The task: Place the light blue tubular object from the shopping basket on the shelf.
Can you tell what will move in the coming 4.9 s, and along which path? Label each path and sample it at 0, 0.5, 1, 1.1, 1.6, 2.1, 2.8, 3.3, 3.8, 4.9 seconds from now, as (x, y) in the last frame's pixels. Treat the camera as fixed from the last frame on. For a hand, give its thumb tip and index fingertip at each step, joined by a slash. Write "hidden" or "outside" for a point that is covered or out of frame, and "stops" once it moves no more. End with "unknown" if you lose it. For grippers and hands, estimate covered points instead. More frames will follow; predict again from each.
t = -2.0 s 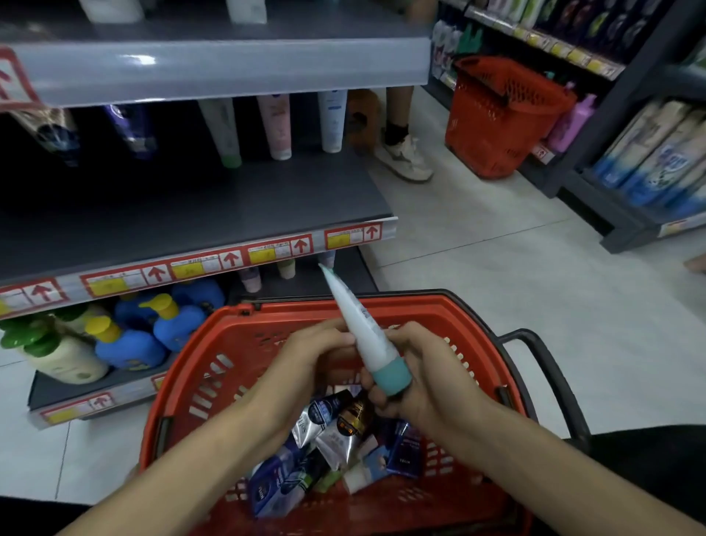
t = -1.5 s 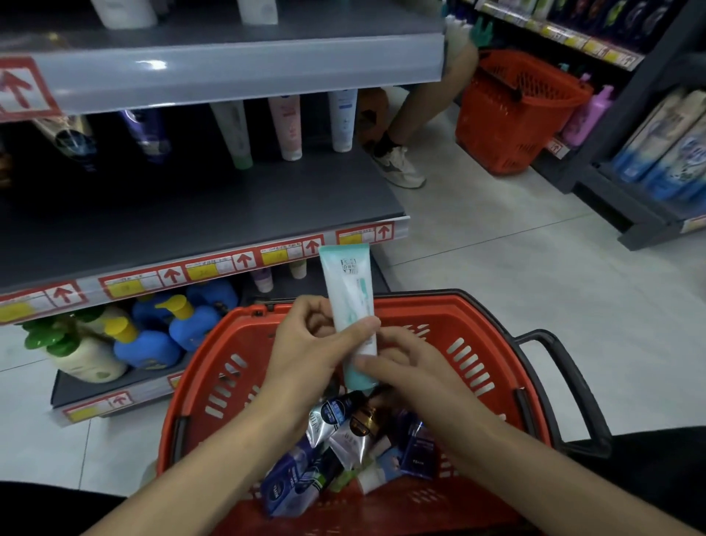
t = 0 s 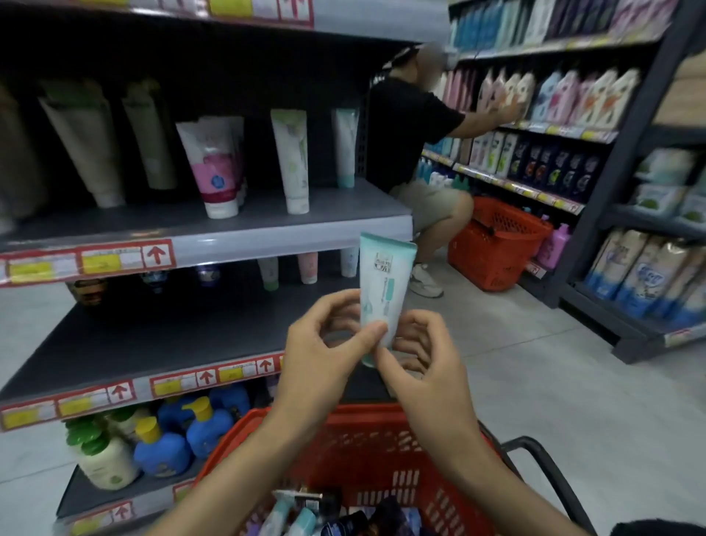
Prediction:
light blue tube with teal cap: (383, 293) (371, 172) (354, 154) (352, 154) (346, 159) stops
light blue tube with teal cap: (276, 517) (276, 517) (276, 517) (276, 517) (276, 517) (276, 517) (276, 517) (276, 517) (276, 517) (292, 501)
left hand: (379, 322)/(365, 293) (376, 172)/(365, 153) (357, 155)/(352, 155) (355, 155)/(348, 154) (356, 168)/(342, 168) (391, 148)/(371, 151) (309, 358)/(315, 344) (291, 458)/(300, 446) outside/(270, 533) (279, 490)/(273, 495)
right hand: (376, 338)/(393, 319) (372, 194)/(389, 176) (358, 166)/(362, 159) (358, 167)/(361, 161) (363, 174)/(362, 168) (405, 160)/(418, 147) (377, 385)/(376, 363) (346, 484)/(346, 465) (365, 517)/(364, 502) (375, 530)/(368, 499)

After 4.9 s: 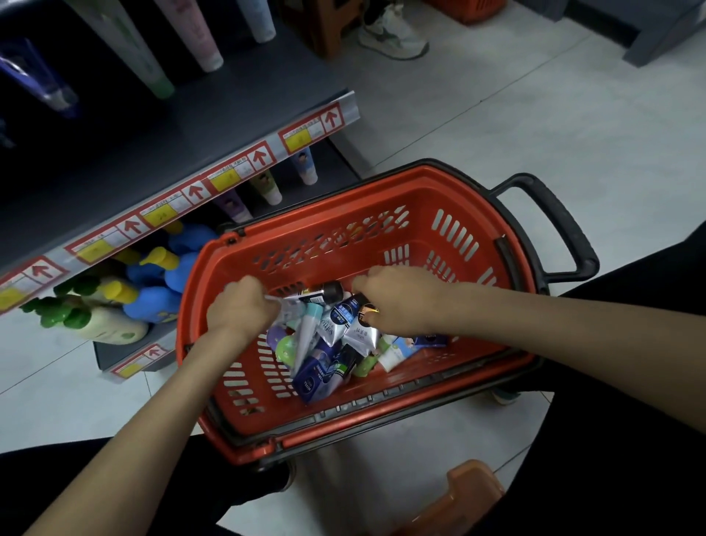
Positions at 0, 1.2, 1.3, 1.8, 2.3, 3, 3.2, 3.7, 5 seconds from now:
light blue tube with teal cap: (282, 309) (300, 124) (296, 122) (305, 127) (271, 103) outside outside outside outside
left hand: (271, 304)/(268, 310) (289, 172)/(294, 154) (295, 168)/(295, 148) (335, 179)/(302, 145) (296, 148)/(279, 128) outside outside outside outside
right hand: (367, 307)/(357, 286) (322, 190)/(318, 157) (322, 189)/(311, 154) (340, 196)/(305, 148) (325, 160)/(303, 99) outside outside outside outside

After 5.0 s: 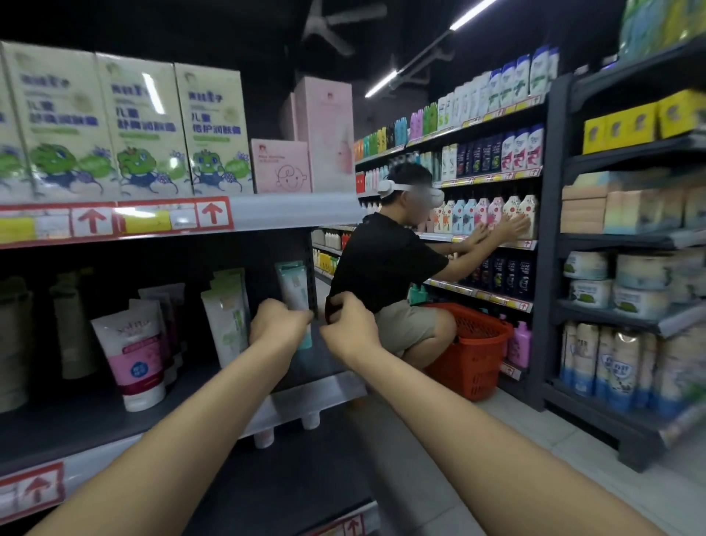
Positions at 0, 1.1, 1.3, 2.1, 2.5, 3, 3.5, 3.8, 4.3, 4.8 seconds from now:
light blue tube with teal cap: (295, 301) (300, 325) stops
left hand: (309, 311)/(292, 314) outside outside outside outside outside outside outside outside outside
right hand: (325, 326)/(332, 299) outside outside outside outside outside outside outside outside outside

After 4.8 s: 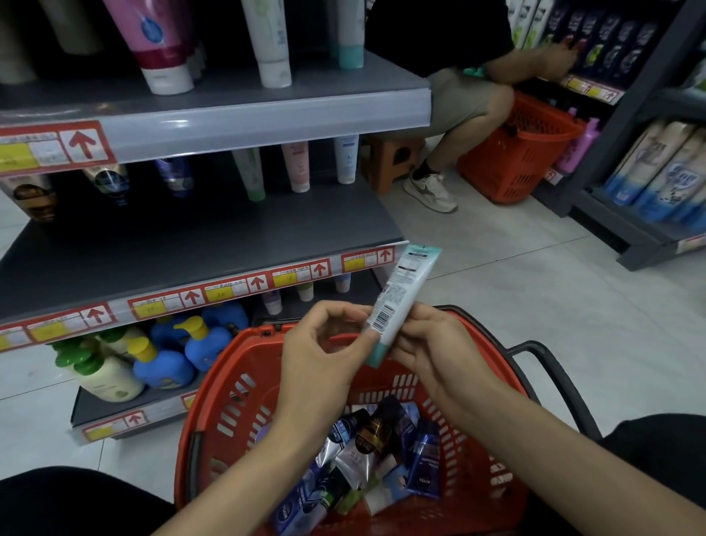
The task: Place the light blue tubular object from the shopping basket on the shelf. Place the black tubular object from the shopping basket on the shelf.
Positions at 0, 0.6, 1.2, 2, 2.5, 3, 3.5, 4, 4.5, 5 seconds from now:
light blue tube with teal cap: (399, 303) (383, 275) (399, 194) outside (354, 6) outside (356, 22) stops
red shopping basket with black handles: (353, 437) (353, 437) (353, 437) (353, 437) (353, 437) (353, 437) (353, 437) (353, 437) (353, 437) (349, 458)
left hand: (377, 332)/(369, 317) (379, 313)/(360, 286) (386, 234)/(387, 196) (364, 21)/outside (351, 34)/(345, 10) (352, 3)/outside (355, 173)/(376, 154) (307, 361)/(320, 352) (240, 440)/(252, 411) (211, 456)/(218, 447)
right hand: (400, 329)/(380, 300) (386, 303)/(394, 285) (385, 230)/(420, 209) (358, 7)/outside (353, 23)/(378, 7) outside (419, 230)/(430, 184) (414, 396)/(408, 366) (470, 418)/(456, 398) (440, 418)/(440, 408)

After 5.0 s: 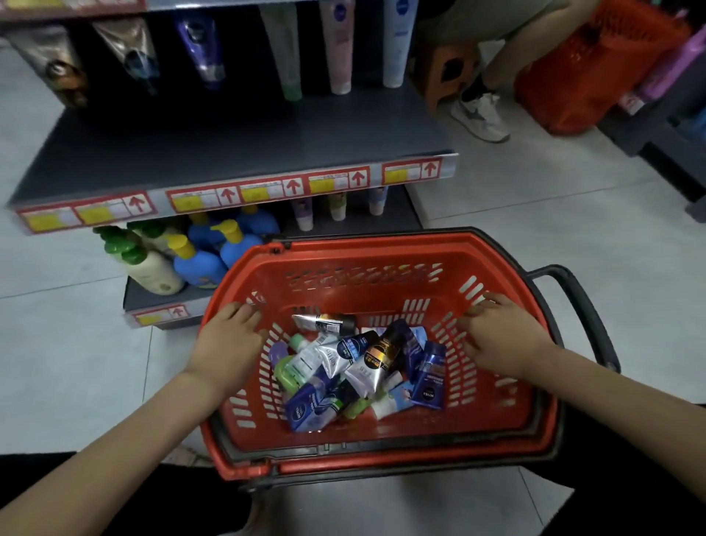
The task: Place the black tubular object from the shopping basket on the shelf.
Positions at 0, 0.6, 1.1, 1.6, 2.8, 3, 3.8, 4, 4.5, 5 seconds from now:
black, silver and orange tube: (325, 323) (325, 323) (325, 323) (325, 323) (219, 357) (223, 305) (180, 227) (168, 221) (150, 220) (74, 142)
red shopping basket with black handles: (377, 356) (278, 375) (242, 395) (230, 390) stops
left hand: (246, 347)/(251, 341) (136, 404)/(141, 397) (107, 442)/(105, 437) (137, 413)/(139, 393) (145, 407)/(147, 400) (169, 352)/(177, 329) (199, 263)/(172, 236) (165, 248)/(170, 225) (124, 258)/(140, 233) (59, 171)/(47, 145)
right hand: (467, 337)/(466, 329) (375, 324)/(380, 322) (338, 339)/(343, 331) (293, 345)/(295, 340) (200, 377)/(214, 365) (173, 322)/(195, 325) (167, 244)/(168, 231) (162, 225)/(171, 216) (150, 227)/(138, 221) (79, 188)/(63, 159)

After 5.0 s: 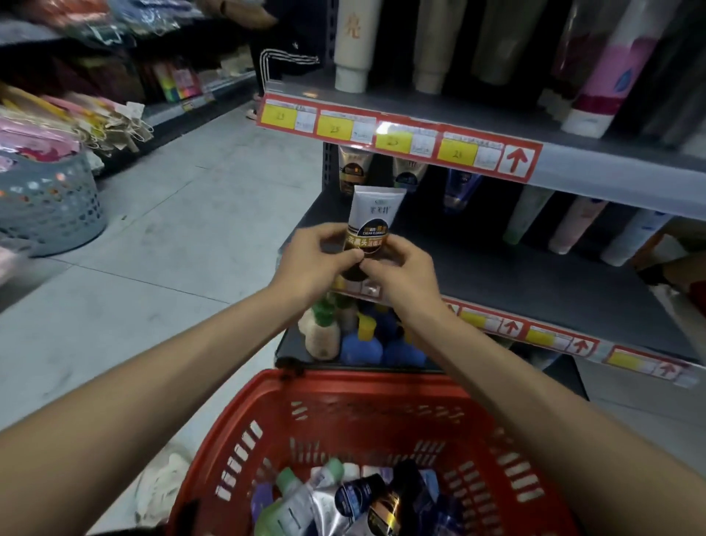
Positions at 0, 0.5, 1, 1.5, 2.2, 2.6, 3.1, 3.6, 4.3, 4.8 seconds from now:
black, silver and orange tube: (370, 230) (348, 186) stops
black, silver and orange tube: (388, 509) (388, 509) (388, 509) (388, 509) (388, 509) (388, 509) (388, 509) (399, 472) (470, 358) (448, 355)
left hand: (363, 253)/(360, 229) (346, 209)/(333, 194) (354, 199)/(338, 191) (351, 219)/(343, 211) (403, 437)/(412, 424) (371, 492)/(382, 485) outside/(343, 504) (359, 508)/(352, 481) (471, 395)/(458, 368) (431, 374)/(449, 367)
right hand: (363, 267)/(363, 241) (339, 209)/(351, 194) (350, 208)/(359, 197) (372, 250)/(383, 221) (487, 492)/(471, 456) (438, 535)/(405, 484) outside/(391, 510) (412, 512)/(413, 464) (497, 366)/(481, 364) (490, 411)/(480, 377)

